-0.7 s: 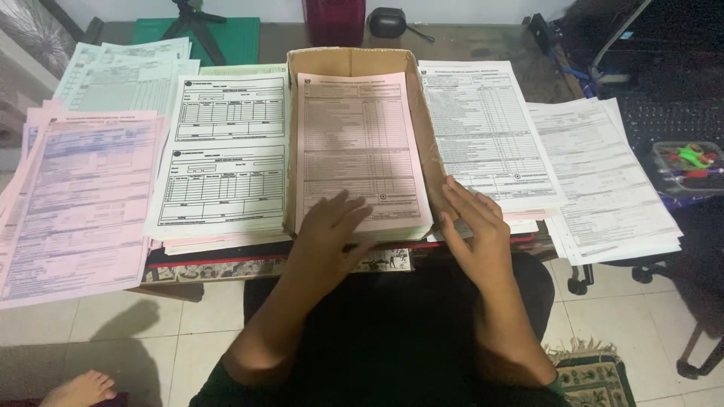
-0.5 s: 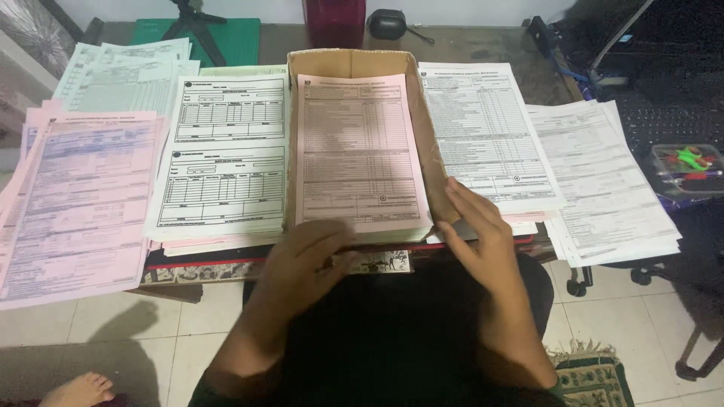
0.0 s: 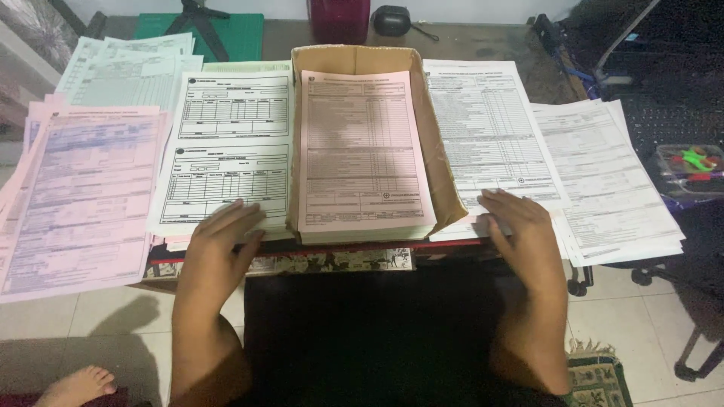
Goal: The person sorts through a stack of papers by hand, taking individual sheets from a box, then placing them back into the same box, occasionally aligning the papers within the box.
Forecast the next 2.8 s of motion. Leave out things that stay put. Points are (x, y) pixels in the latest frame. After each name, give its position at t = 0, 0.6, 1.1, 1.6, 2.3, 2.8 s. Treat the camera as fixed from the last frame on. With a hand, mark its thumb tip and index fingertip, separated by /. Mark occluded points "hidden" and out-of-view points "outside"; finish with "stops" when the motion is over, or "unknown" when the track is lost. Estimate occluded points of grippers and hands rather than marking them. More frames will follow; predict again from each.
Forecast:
white form with two black tables: (228, 148) (228, 148) (230, 148) (230, 148) (220, 149) (282, 144)
white checklist form: (491, 131) (494, 137) (494, 141) (508, 134) (493, 140) (495, 139)
left hand: (261, 233)/(265, 214) (257, 234)/(262, 217) (245, 228)/(253, 218) (251, 226)/(248, 219) (208, 207)/(202, 199) (305, 226)/(329, 195)
right hand: (487, 217)/(478, 199) (496, 207)/(498, 207) (490, 221)/(491, 218) (549, 198)/(553, 200) (524, 198)/(527, 195) (496, 209)/(486, 187)

